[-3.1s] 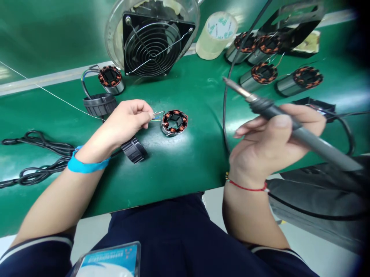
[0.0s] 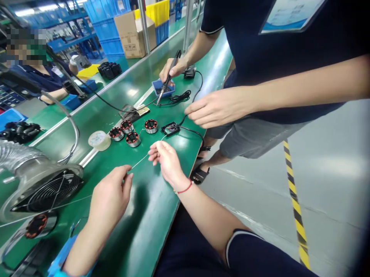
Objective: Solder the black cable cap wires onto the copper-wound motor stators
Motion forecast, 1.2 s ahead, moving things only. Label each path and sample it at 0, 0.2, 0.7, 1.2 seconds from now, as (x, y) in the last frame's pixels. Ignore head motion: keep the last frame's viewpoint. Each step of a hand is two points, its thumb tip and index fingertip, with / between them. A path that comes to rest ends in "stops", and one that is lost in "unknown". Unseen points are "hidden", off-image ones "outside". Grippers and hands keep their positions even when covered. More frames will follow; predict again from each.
thin silver solder wire: (87, 197) (89, 188) (102, 182) (100, 175)
left hand: (131, 175)/(132, 171) (134, 168)/(132, 169) (146, 157)/(146, 161) (144, 154)/(145, 155)
right hand: (154, 142)/(149, 151) (167, 131)/(164, 138) (147, 172)/(146, 158) (140, 196)/(138, 195)

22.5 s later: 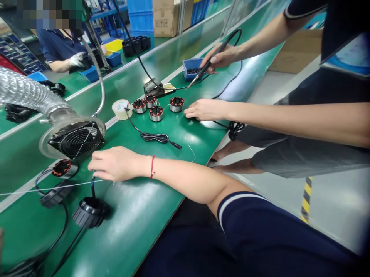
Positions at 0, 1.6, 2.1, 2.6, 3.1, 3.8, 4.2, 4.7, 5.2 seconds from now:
grey soldering iron: (211, 61) hidden (137, 140) (143, 150) (114, 172) (111, 174) (108, 174) (110, 178) (109, 182)
thin silver solder wire: (52, 188) outside outside outside (4, 214) (7, 220) outside outside (18, 225)
black cap with cable and wires: (91, 212) (91, 212) (91, 212) (91, 212) (93, 216) (92, 220) (94, 223) (93, 223) (97, 223)

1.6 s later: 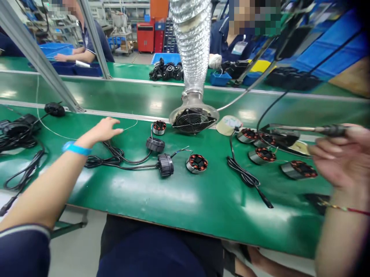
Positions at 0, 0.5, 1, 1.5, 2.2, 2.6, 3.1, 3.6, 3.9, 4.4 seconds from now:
grey soldering iron: hidden (280, 160) (301, 176) (220, 159) (213, 157) (216, 156) (215, 160) (212, 161) (226, 170) (238, 198)
thin silver solder wire: (64, 137) (101, 129) (103, 126) (154, 120) (149, 123) (148, 122) (150, 124) (150, 130) (149, 131) (152, 135)
black cap with cable and wires: (165, 165) (165, 165) (165, 165) (166, 163) (168, 166) (169, 168) (172, 168) (171, 171) stops
left hand: (122, 129)/(120, 123) (149, 113)/(144, 118) (160, 109)/(158, 113) (185, 144)/(182, 147) (181, 147)/(182, 149) (184, 153)/(187, 153) (190, 152)/(186, 153) (190, 158)/(186, 160) (188, 156)/(186, 158) (187, 156)/(185, 158)

